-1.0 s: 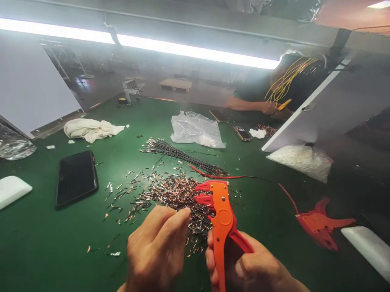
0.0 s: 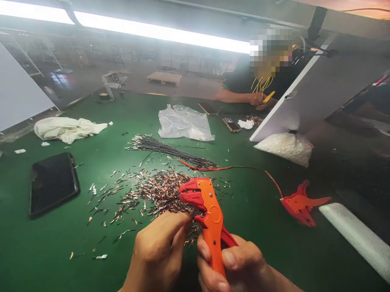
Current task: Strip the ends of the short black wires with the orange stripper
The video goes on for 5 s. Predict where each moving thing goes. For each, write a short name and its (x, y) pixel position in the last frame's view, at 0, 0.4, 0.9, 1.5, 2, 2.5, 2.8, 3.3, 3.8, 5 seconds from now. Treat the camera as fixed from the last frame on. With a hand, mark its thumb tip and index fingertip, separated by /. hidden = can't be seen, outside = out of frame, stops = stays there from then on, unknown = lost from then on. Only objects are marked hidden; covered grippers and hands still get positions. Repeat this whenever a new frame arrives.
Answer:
orange wire stripper: (213, 217) (211, 214) (221, 197) (222, 199) (220, 208) (214, 219) (214, 225) (208, 224) (212, 229) (200, 239)
short black wire: (193, 217) (195, 216) (196, 222) (202, 228) (177, 207) (169, 201) (172, 205) (165, 204) (170, 206) hidden
left hand: (182, 225)/(194, 227) (185, 225)/(195, 227) (186, 225)/(195, 226) (188, 233)/(200, 232) (169, 217)/(174, 210) (159, 210)/(167, 205) (161, 212)/(170, 209) (156, 208)/(165, 207) (158, 214)/(168, 206) unknown
right hand: (226, 258)/(205, 256) (221, 227)/(210, 254) (219, 225)/(208, 218) (214, 230)/(207, 218) (219, 252)/(205, 239) (221, 271)/(202, 257) (220, 280)/(201, 263) (216, 280)/(199, 265) (213, 280)/(203, 267) (202, 282)/(194, 266)

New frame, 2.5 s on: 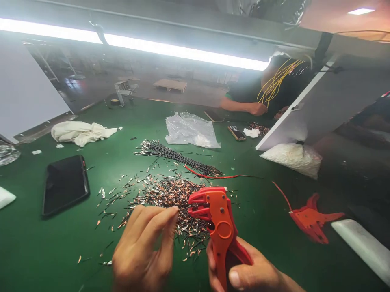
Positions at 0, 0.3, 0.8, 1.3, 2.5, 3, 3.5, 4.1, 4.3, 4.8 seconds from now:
orange wire stripper: (223, 230) (222, 236) (217, 235) (220, 240) (208, 249) (212, 240) (215, 230) (229, 214) (224, 224) (223, 225)
right hand: (233, 286)/(211, 269) outside/(209, 277) outside/(208, 278) outside/(212, 281) outside/(202, 279) unknown

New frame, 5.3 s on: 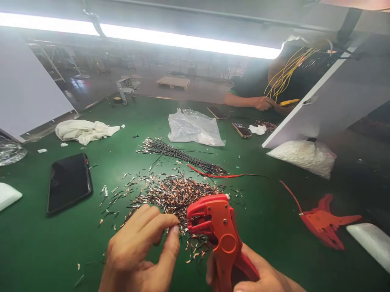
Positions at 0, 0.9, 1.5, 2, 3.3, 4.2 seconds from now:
orange wire stripper: (227, 243) (228, 242) (227, 252) (228, 252) (224, 248) (226, 245)
short black wire: (181, 224) (186, 224) (179, 239) (176, 238) (172, 235) (173, 233)
left hand: (169, 226)/(176, 232) (177, 225)/(183, 241) (174, 239)/(163, 268) (175, 242)/(161, 266) (168, 237)/(157, 258) (170, 235)/(162, 253)
right hand: outside/(211, 282) outside/(213, 286) outside outside outside (225, 290)/outside

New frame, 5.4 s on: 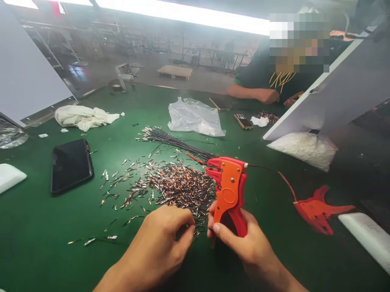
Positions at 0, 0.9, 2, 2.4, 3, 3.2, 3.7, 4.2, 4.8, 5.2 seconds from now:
orange wire stripper: (229, 197) (226, 199) (231, 193) (237, 202) (227, 194) (228, 197) (222, 208) (221, 214) (218, 210) (229, 194)
short black wire: (196, 225) (198, 205) (212, 214) (211, 225) (190, 202) (194, 199) (195, 201) (177, 191) (197, 230) (207, 224)
left hand: (187, 225)/(190, 237) (183, 214)/(196, 211) (198, 221)/(212, 219) (201, 227)/(210, 231) (185, 203)/(189, 206) (185, 206)/(195, 203) (188, 209)/(196, 204) (170, 199)/(177, 196) (187, 216)/(193, 213) (214, 241)/(208, 210)
right hand: (210, 221)/(211, 213) (213, 220)/(210, 217) (221, 219)/(214, 211) (221, 224)/(217, 220) (227, 225)/(218, 216) (225, 236)/(213, 220) (233, 255)/(213, 246) (222, 263)/(208, 248) (210, 245)/(202, 232) (220, 246)/(209, 215)

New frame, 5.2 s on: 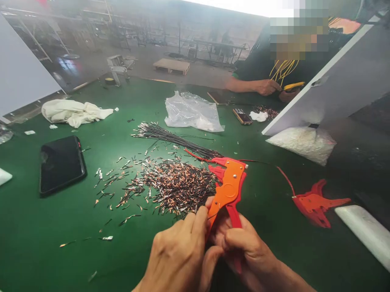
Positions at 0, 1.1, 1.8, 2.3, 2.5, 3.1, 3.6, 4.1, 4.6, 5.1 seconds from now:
orange wire stripper: (229, 192) (222, 210) (218, 212) (218, 211) (217, 210) (215, 213) (216, 218) (221, 201) (228, 194) (236, 193)
short black wire: (207, 223) (200, 208) (200, 216) (200, 213) (198, 211) (198, 212) (197, 215) (193, 210) (198, 214) (213, 226)
left hand: (214, 240)/(208, 208) (196, 212)/(200, 225) (206, 218)/(200, 237) (200, 214)/(196, 232) (196, 214)/(197, 234) (197, 221)/(194, 244) (202, 223)/(195, 242) (189, 209)/(190, 226) (186, 210)/(196, 220) (200, 227)/(212, 237)
right hand: (220, 246)/(209, 213) (208, 252)/(196, 223) (212, 252)/(196, 227) (206, 248)/(201, 238) (212, 257)/(198, 239) (212, 252)/(191, 241) (205, 248)/(198, 246) (218, 220)/(206, 229) (220, 223)/(209, 214) (220, 222)/(216, 216)

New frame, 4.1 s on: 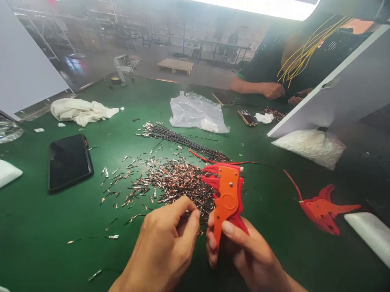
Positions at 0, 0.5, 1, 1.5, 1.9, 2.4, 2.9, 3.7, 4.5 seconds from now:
orange wire stripper: (228, 203) (235, 196) (243, 196) (230, 221) (228, 228) (228, 234) (232, 225) (224, 225) (225, 221)
short black wire: (199, 211) (204, 216) (220, 228) (185, 196) (185, 205) (181, 217) (182, 203) (184, 206) (184, 201)
left hand: (195, 210)/(196, 228) (192, 211)/(202, 222) (206, 229)/(218, 240) (181, 198)/(181, 206) (182, 206)/(181, 216) (180, 215)/(177, 224) (184, 200)/(178, 212) (174, 207)/(184, 213) (170, 206)/(182, 210)
right hand: (225, 222)/(212, 231) (228, 226)/(215, 216) (228, 225)/(223, 218) (229, 267)/(215, 253) (225, 278)/(213, 261) outside/(221, 279) (229, 260)/(223, 267) (228, 267)/(216, 273) (230, 265)/(218, 271)

